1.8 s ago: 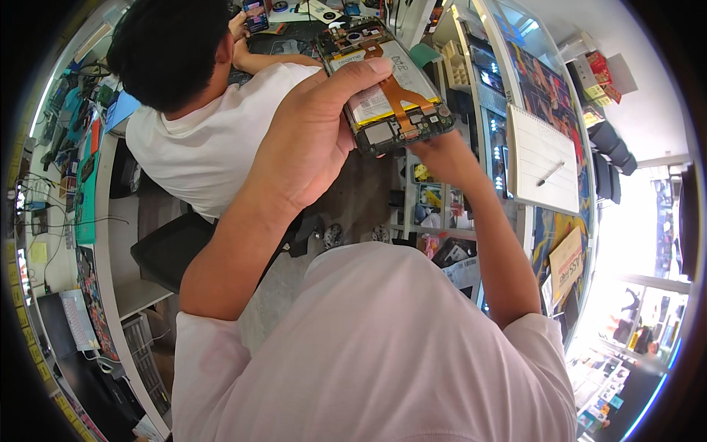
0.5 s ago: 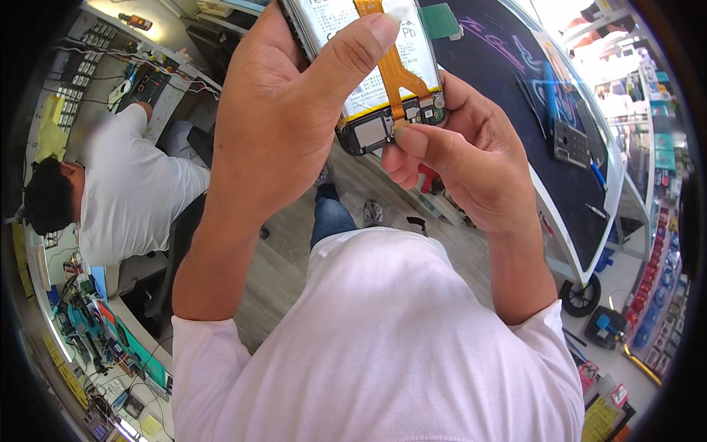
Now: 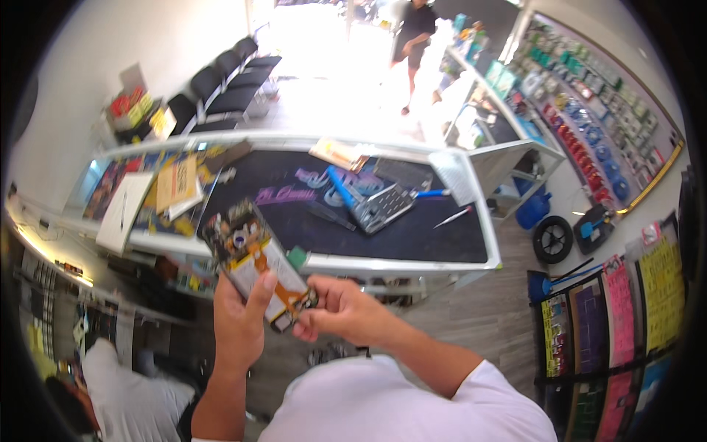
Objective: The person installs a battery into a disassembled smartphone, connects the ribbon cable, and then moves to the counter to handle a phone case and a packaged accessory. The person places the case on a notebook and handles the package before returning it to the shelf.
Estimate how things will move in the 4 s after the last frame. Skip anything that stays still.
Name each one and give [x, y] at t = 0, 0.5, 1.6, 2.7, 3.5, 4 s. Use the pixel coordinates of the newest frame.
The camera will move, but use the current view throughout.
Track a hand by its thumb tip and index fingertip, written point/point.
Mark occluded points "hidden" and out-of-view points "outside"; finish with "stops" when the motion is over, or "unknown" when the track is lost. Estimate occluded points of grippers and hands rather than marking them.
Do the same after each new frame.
disassembled smartphone with exposed battery: [257, 265] [342, 249] [303, 221] [330, 201] hidden hidden
small silver screwdriver with red cap: [454, 217] [454, 217] [446, 213] [482, 208] hidden hidden
left hand: [269, 274]/[263, 255] [356, 266]/[345, 245] [314, 225]/[298, 211] [333, 185]/[320, 174] [596, 185]/[594, 182] [574, 154]/[572, 155]
right hand: [301, 316]/[286, 298] [366, 292]/[358, 279] [454, 223]/[452, 215] [539, 225]/[537, 219] [595, 186]/[593, 185] [572, 155]/[570, 156]

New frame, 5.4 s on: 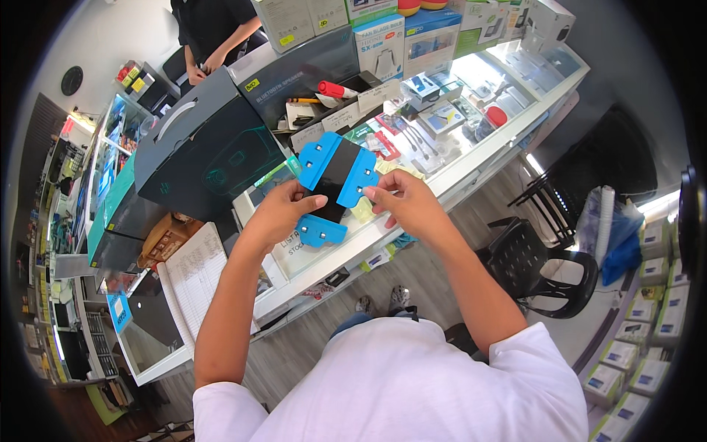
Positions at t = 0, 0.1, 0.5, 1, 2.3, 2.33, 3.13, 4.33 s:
black smartphone: [335, 181] [340, 181] [346, 172] [437, 118] [338, 174] [309, 199] [186, 293] [151, 323]
blue plastic clamp: [359, 179] [367, 174] [402, 152] hidden hidden hidden hidden hidden
blue plastic clamp: [317, 158] [321, 157] [317, 151] [415, 98] hidden hidden hidden hidden
blue plastic clamp: [320, 231] [329, 233] [342, 230] [430, 167] hidden hidden hidden hidden
lined paper notebook: [199, 282] [199, 282] [199, 282] [199, 282] [214, 294] [214, 295] [179, 337] [164, 328]
left hand: [328, 199]/[315, 192] [330, 196]/[326, 192] [334, 188]/[334, 181] [405, 82]/[404, 96] [201, 298]/[186, 298] [192, 309]/[178, 312] [147, 352]/[144, 342] [158, 342]/[135, 311]
right hand: [366, 191]/[378, 194] [373, 179]/[379, 178] [398, 151]/[403, 144] [449, 116]/[440, 121] [370, 149]/[356, 139] [330, 182]/[323, 173] [178, 290]/[185, 282] [170, 337]/[153, 306]

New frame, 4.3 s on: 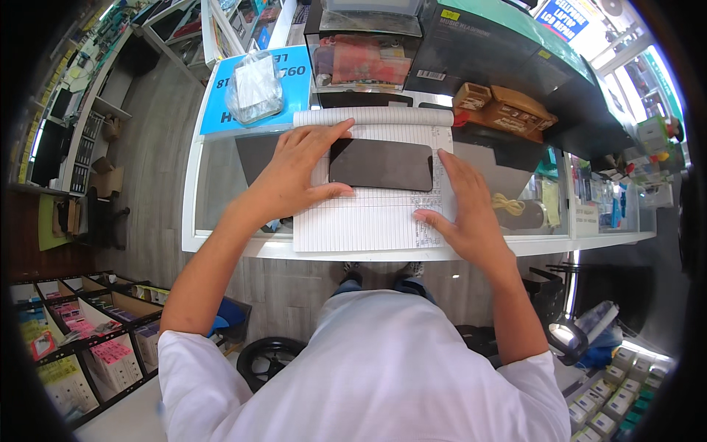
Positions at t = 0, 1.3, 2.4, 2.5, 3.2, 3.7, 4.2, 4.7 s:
left hand: [347, 198]/[351, 123] [607, 323]/[615, 311] [651, 336]/[643, 344] [648, 349]/[640, 356] [640, 362]/[635, 369] stops
right hand: [420, 209]/[441, 151] [616, 328]/[615, 303] [597, 358]/[591, 354] [598, 359]/[592, 355] [610, 353]/[602, 351] stops

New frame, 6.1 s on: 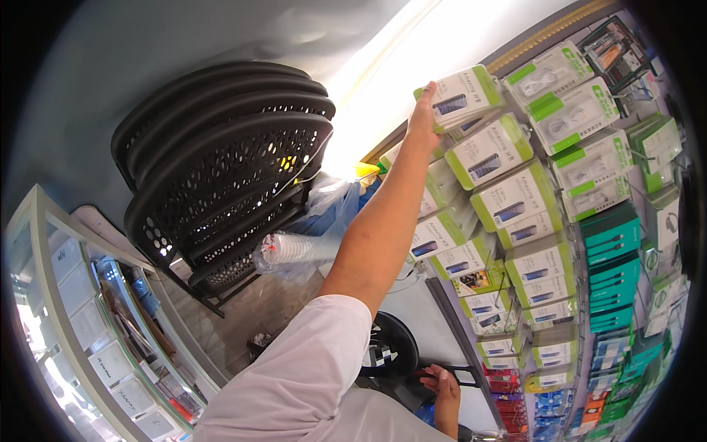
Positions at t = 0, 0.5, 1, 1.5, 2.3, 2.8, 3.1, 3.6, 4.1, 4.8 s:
bunch of green and white screen protector packs: [460, 98] [460, 98] [460, 95] [461, 98] [468, 105] [446, 94] [452, 68] [473, 106] hidden hidden
left hand: [431, 81]/[440, 90] [433, 82]/[442, 91] [434, 82]/[441, 93] [435, 85]/[441, 95] [459, 96]/[430, 95] [473, 102]/[455, 75] [466, 84]/[455, 56] [442, 107]/[426, 86] [519, 323]/[510, 307] [516, 282]/[509, 278]
right hand: [446, 371]/[432, 367] [444, 369]/[430, 366] [443, 367]/[429, 365] [443, 367]/[430, 364] [439, 368]/[426, 365] [426, 370]/[414, 366] [420, 374]/[407, 370] [428, 382]/[418, 377] [444, 394]/[436, 387] [460, 399]/[450, 394]

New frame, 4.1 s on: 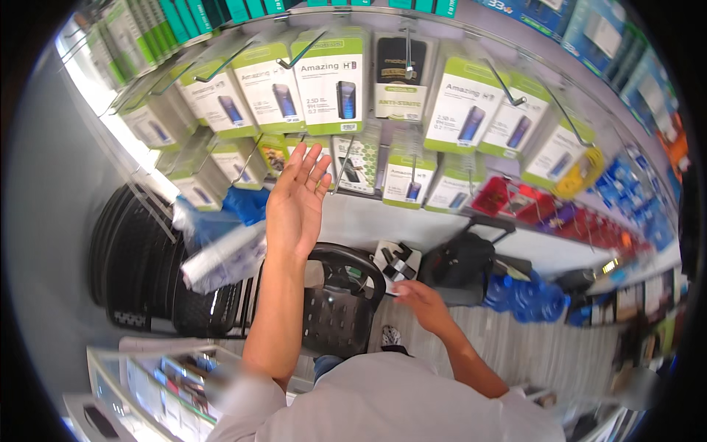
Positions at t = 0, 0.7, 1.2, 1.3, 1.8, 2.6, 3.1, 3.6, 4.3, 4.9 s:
bunch of green and white screen protector packs: [272, 80] [271, 95] [297, 78] [298, 74] [284, 89] [278, 93] [282, 91] [281, 91] [244, 64] [244, 64]
green and white screen protector pack: [270, 90] [256, 102] [279, 89] [281, 88] [266, 98] [255, 103] [259, 100] [259, 104] [266, 98] [273, 87]
green and white screen protector pack: [330, 84] [330, 84] [330, 84] [330, 84] [375, 68] [371, 67] [374, 65] [374, 65] [358, 77] [332, 86]
left hand: [295, 157]/[307, 146] [253, 132]/[281, 125] [257, 117]/[284, 109] [257, 115]/[286, 106] [242, 114]/[278, 111] [232, 117]/[267, 110] [233, 118]/[273, 100] [230, 121]/[266, 102] [301, 101]/[232, 91] [306, 86]/[254, 80]
right hand: [402, 290]/[394, 285] [430, 285]/[420, 283] [324, 146]/[310, 129] [337, 137]/[324, 122] [361, 133]/[357, 119] [364, 134]/[356, 117] [366, 133]/[358, 117] [366, 133]/[357, 116] [345, 147]/[336, 131] [369, 213]/[361, 186]

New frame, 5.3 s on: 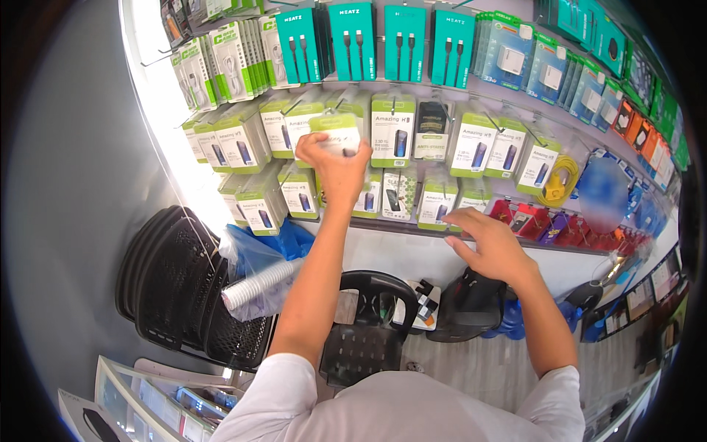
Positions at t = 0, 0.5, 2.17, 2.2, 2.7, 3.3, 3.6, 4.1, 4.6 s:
green and white screen protector pack: [335, 140] [426, 257] hidden hidden hidden hidden hidden hidden hidden
left hand: [363, 140]/[324, 134] [434, 259]/[422, 245] unknown
right hand: [452, 243]/[448, 222] [451, 285]/[436, 258] unknown

